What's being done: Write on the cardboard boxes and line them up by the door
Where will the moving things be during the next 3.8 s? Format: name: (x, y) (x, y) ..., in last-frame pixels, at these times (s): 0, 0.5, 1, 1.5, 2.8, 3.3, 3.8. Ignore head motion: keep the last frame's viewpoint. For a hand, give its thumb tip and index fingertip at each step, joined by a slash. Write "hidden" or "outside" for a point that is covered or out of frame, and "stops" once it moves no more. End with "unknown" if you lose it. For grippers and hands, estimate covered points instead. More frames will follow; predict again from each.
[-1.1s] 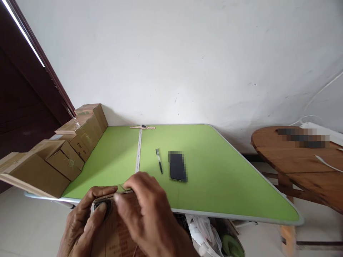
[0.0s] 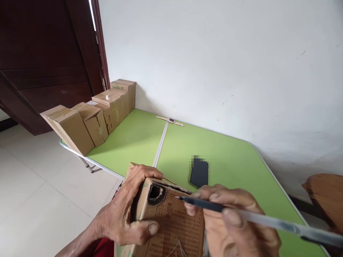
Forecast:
cardboard box with green print: (166, 218) (156, 217) (171, 217) (169, 203) (174, 212) (140, 198) (171, 218)
black and clear pen: (252, 217) (210, 221) (228, 143) (177, 151) (179, 155) stops
smartphone in clear case: (199, 173) (199, 173) (199, 173) (199, 173) hidden hidden (242, 204)
left hand: (161, 226)/(163, 180) (161, 227)/(162, 178) (155, 220)/(159, 177) (149, 208)/(150, 170) (157, 216)/(158, 175) (130, 229)/(143, 176) (149, 214)/(155, 176)
right hand: (231, 205)/(220, 203) (187, 210)/(183, 209) (203, 139)/(197, 146) (176, 154)/(177, 159) unknown

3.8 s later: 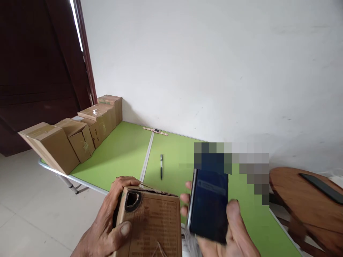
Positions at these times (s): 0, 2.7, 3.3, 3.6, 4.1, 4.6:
cardboard box with green print: (152, 223) (266, 190) (252, 168) (241, 155) (226, 131) (216, 134)
smartphone in clear case: (209, 200) (185, 179) stops
left hand: (130, 221)/(138, 185) (251, 155)/(252, 176) (232, 153)/(218, 142) unknown

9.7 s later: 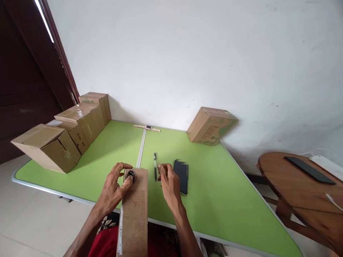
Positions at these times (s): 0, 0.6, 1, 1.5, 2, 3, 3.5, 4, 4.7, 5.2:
cardboard box with white label: (134, 213) (127, 218) (114, 223) (111, 221) (114, 217) (123, 212) (125, 218) (120, 233) (111, 244) (130, 222)
black and clear pen: (155, 166) (171, 163) (159, 178) (163, 182) (166, 176) (164, 158) stops
smartphone in clear case: (181, 177) (181, 177) (181, 177) (181, 177) (181, 177) (178, 174) (176, 176) (158, 190) (140, 195) (177, 182)
left hand: (131, 175)/(134, 171) (130, 173)/(132, 172) (131, 177)/(135, 173) (137, 186)/(136, 170) (137, 186)/(137, 170) (136, 183)/(135, 169) (137, 183)/(137, 169) (138, 187)/(139, 170) (126, 203)/(138, 181) (129, 177)/(134, 169)
right hand: (158, 165)/(155, 169) (161, 161)/(162, 166) (149, 175)/(148, 177) (145, 176)/(145, 178) (149, 176)/(150, 182) (171, 168)/(180, 168) (171, 177)/(174, 179) (167, 191)/(149, 189) (155, 189)/(131, 189) (185, 180)/(179, 180)

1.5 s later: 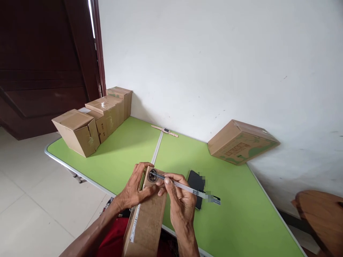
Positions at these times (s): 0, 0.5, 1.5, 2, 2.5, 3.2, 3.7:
cardboard box with white label: (146, 214) (149, 211) (157, 209) (159, 215) (158, 228) (141, 235) (163, 221)
black and clear pen: (186, 188) (189, 183) (180, 163) stops
smartphone in clear case: (196, 188) (196, 188) (192, 184) (189, 185) (176, 195) (156, 195) (193, 192)
left hand: (154, 185)/(154, 169) (152, 185)/(154, 169) (153, 181)/(152, 168) (154, 182)/(154, 169) (156, 186)/(156, 170) (141, 199)/(152, 180) (147, 174)/(151, 167)
right hand: (166, 178)/(164, 179) (169, 179)/(168, 184) (186, 176)/(196, 178) (185, 185)/(188, 188) (190, 199)/(168, 191) (174, 193)/(147, 186) (205, 193)/(196, 191)

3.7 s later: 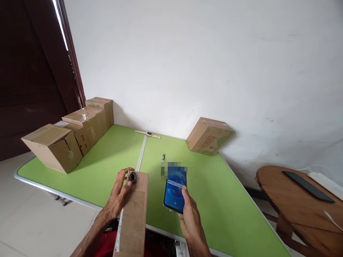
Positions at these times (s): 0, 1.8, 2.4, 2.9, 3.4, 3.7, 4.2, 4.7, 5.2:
cardboard box with white label: (133, 214) (246, 205) (238, 162) (220, 139) (216, 143) stops
small cardboard box with torn corner: (54, 148) (54, 148) (54, 148) (54, 148) (54, 148) (81, 154) (113, 161) (114, 169) (133, 185)
left hand: (129, 179)/(134, 172) (236, 172)/(235, 191) (225, 176)/(213, 156) (165, 168)/(162, 159) (47, 154)/(32, 147) unknown
right hand: (183, 186)/(178, 187) (255, 222)/(246, 210) (208, 174)/(235, 181) (199, 149)/(221, 157) (169, 156)/(176, 152) (122, 171)/(125, 164) (120, 176)/(131, 160) (127, 183)/(126, 162) (152, 184)/(138, 179)

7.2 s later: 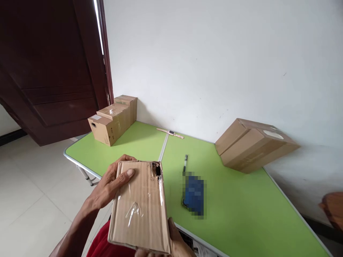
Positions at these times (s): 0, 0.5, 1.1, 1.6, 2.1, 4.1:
small cardboard box with torn corner: (140, 207) (146, 236) (155, 237) (161, 218) (168, 207) (148, 233)
left hand: (134, 168)/(135, 168) (149, 197)/(155, 200) (164, 204)/(168, 207) (164, 206)/(165, 212) (158, 207)/(160, 207) (155, 223)/(165, 204)
right hand: (167, 209)/(138, 240) (181, 231)/(172, 214) (179, 214)/(175, 225) (187, 176)/(188, 187) (180, 159)/(183, 162) unknown

